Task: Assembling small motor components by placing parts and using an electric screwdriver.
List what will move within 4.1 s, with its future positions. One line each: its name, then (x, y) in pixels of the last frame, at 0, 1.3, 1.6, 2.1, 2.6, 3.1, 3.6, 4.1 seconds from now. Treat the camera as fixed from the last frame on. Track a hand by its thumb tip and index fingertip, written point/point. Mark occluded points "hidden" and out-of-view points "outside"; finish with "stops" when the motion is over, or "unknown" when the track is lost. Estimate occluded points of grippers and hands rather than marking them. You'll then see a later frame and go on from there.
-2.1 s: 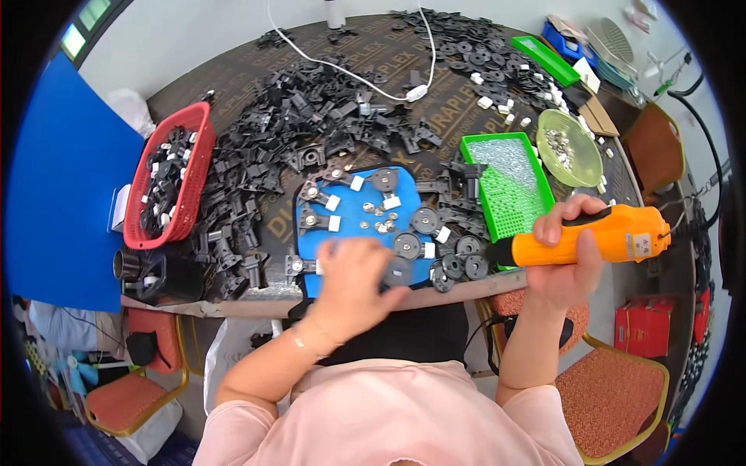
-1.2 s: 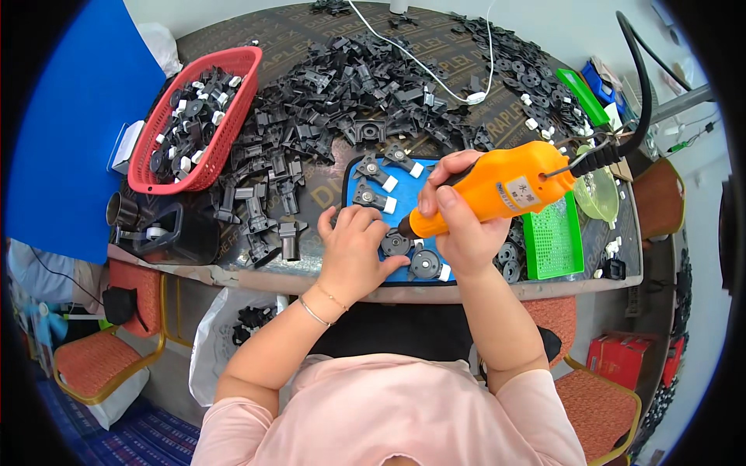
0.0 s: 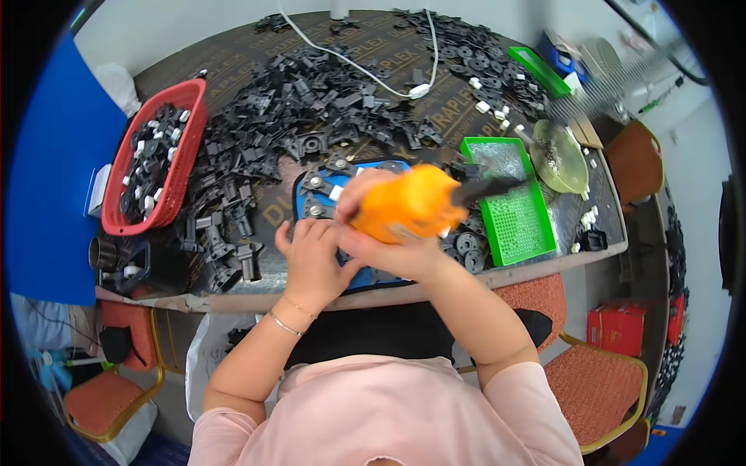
orange electric screwdriver: (408, 204) (573, 194) (572, 193) (577, 197) (599, 230) (590, 218) (438, 148) (382, 125)
black round plastic disc: (469, 243) (469, 243) (469, 243) (437, 236) (403, 229) (366, 222) (321, 214) (327, 215)
left hand: (360, 259)/(344, 234) (352, 272)/(352, 238) (401, 280)/(410, 250) (457, 281)/(468, 257) (476, 265)/(476, 262) (371, 240)/(364, 215) (327, 225)/(310, 204) (330, 229)/(315, 204)
right hand: (344, 237)/(352, 204) (544, 178)/(559, 172) (542, 178)/(556, 171) (548, 181)/(564, 174) (587, 215)/(599, 202) (584, 202)/(595, 184) (383, 157)/(397, 125) (329, 141)/(339, 113)

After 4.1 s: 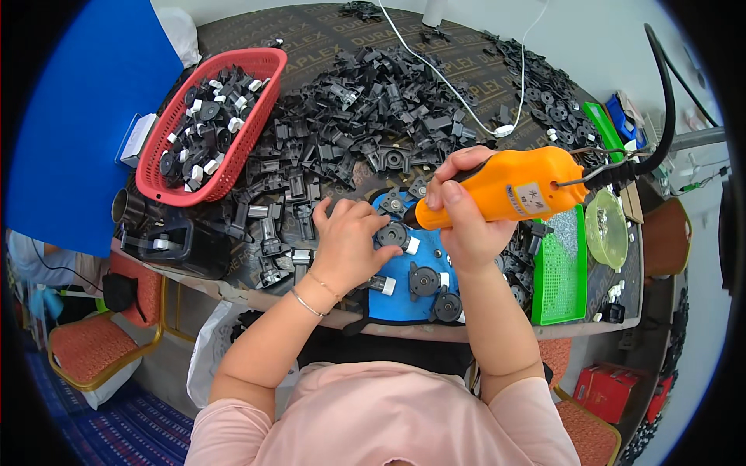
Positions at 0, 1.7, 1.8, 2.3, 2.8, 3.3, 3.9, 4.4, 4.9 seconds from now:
orange electric screwdriver: (504, 189) (629, 269) (622, 267) (615, 264) (631, 286) (632, 303) (629, 312) (622, 293) (598, 249)
black round plastic disc: (513, 300) (513, 300) (513, 300) (513, 300) (513, 300) (513, 300) (466, 253) (412, 203) (390, 200)
left hand: (393, 253)/(384, 223) (388, 245)/(385, 208) (395, 244)/(395, 209) (401, 247)/(401, 217) (439, 231)/(440, 204) (499, 274)/(503, 263) (508, 307)/(505, 289) (406, 220)/(417, 189) (380, 213)/(394, 185)
right hand: (444, 184)/(463, 159) (610, 247)/(622, 244) (604, 248)/(616, 245) (594, 246)/(607, 243) (616, 267)/(628, 261) (623, 295)/(632, 280) (620, 306)/(629, 290) (617, 287)/(627, 266) (580, 243)/(587, 215)

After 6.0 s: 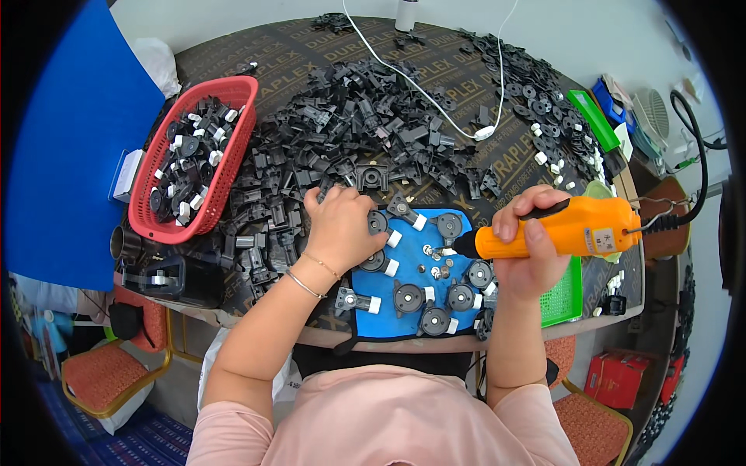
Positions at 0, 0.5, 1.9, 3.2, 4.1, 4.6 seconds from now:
orange electric screwdriver: (559, 230) (479, 175) (623, 295) (611, 278) (599, 250) (580, 224)
black round plastic disc: (490, 317) (490, 317) (490, 317) (417, 235) (396, 206) (394, 202)
left hand: (380, 239)/(371, 212) (384, 238)/(367, 220) (451, 307)/(461, 289) (402, 225)/(403, 221) (395, 211)/(385, 191) (384, 215)/(403, 188)
right hand: (531, 228)/(541, 198) (421, 177)/(439, 152) (606, 283)/(618, 269) (592, 260)/(606, 256) (574, 235)/(587, 221) (540, 214)/(555, 195)

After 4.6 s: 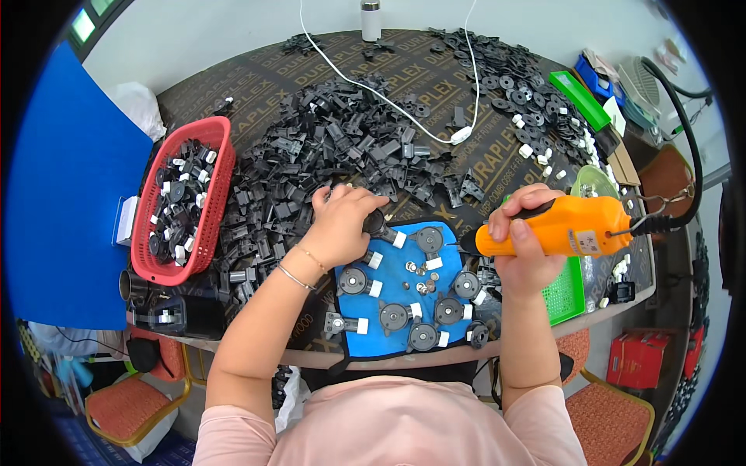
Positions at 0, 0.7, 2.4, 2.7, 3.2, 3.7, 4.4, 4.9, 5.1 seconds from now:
orange electric screwdriver: (557, 228) (516, 206) (628, 279) (621, 283) (617, 277) (625, 302) (615, 328) (553, 310) (535, 313)
black round plastic disc: (477, 334) (477, 334) (477, 334) (477, 334) (477, 334) (477, 334) (396, 314) (338, 295) (316, 287)
left hand: (366, 236)/(381, 206) (382, 244)/(377, 214) (375, 254)/(374, 209) (364, 268)/(363, 227) (338, 294)/(331, 256) (371, 346)/(374, 323) (481, 339)/(490, 330) (305, 297)/(317, 269) (307, 309)/(313, 274)
right hand: (511, 223)/(527, 200) (455, 205)/(474, 181) (611, 265)/(625, 256) (603, 266)/(617, 260) (601, 261)/(613, 256) (617, 287)/(629, 272) (603, 320)/(616, 299) (534, 312)/(544, 277) (508, 313)/(517, 273)

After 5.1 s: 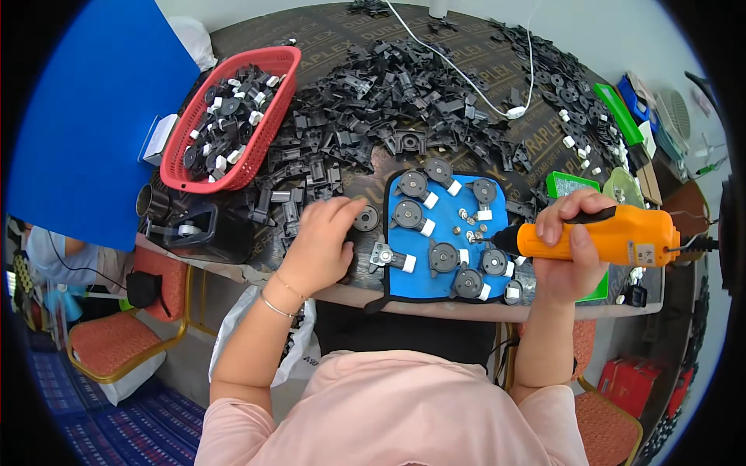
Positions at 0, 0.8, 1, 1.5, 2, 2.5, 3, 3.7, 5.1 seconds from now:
orange electric screwdriver: (600, 236) (524, 228) (513, 225) (472, 216) (458, 221) (459, 200) (637, 240) (653, 294) (660, 318)
black round plastic disc: (365, 218) (382, 256) (383, 256) (387, 257) (386, 257) (389, 257) (393, 249) stops
left hand: (350, 241)/(367, 203) (369, 272)/(397, 227) (377, 275)/(393, 232) (387, 275)/(388, 242) (387, 275)/(387, 243) (388, 275)/(388, 242) (396, 269)/(389, 236) (503, 316)/(513, 307) (552, 310)/(556, 300)
right hand: (578, 235)/(585, 200) (465, 239)/(482, 200) (452, 236)/(469, 198) (399, 225)/(414, 199) (379, 234)/(391, 212) (398, 240)/(406, 206) (625, 243)/(629, 215) (646, 288)/(655, 270) (651, 305)/(664, 294)

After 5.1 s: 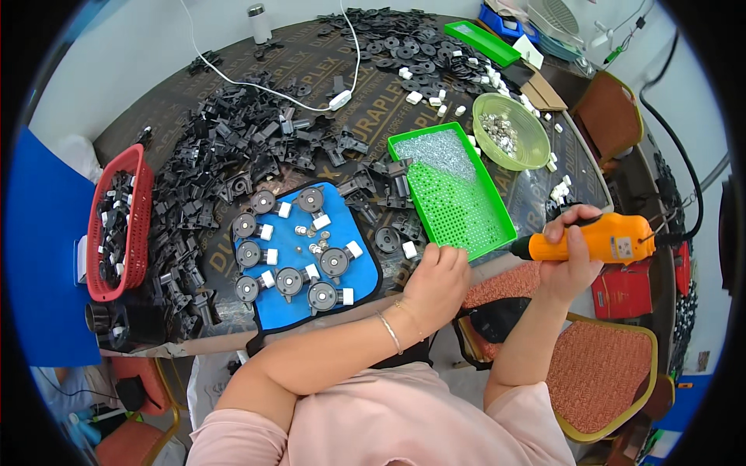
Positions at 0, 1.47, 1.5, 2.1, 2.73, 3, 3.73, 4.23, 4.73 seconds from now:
orange electric screwdriver: (592, 240) (497, 195) (499, 193) (483, 243) (503, 256) (501, 258) (478, 249) (500, 199) (486, 195)
green perforated screw tray: (450, 191) (410, 186) stops
black motor assembly with white tip: (387, 240) (387, 277) stops
left hand: (452, 280)/(453, 267) (388, 298)/(382, 262) (387, 298)/(382, 262) (387, 295)/(384, 262) (385, 279)/(383, 275) (382, 277)/(380, 275) (387, 296)/(386, 262) stops
right hand: (570, 230)/(585, 208) (449, 197)/(462, 179) (452, 196)/(466, 178) (423, 256)/(436, 230) (470, 264)/(483, 232) (463, 267)/(477, 235) (405, 262)/(419, 242) (454, 211)/(466, 184) (435, 205)/(447, 184)

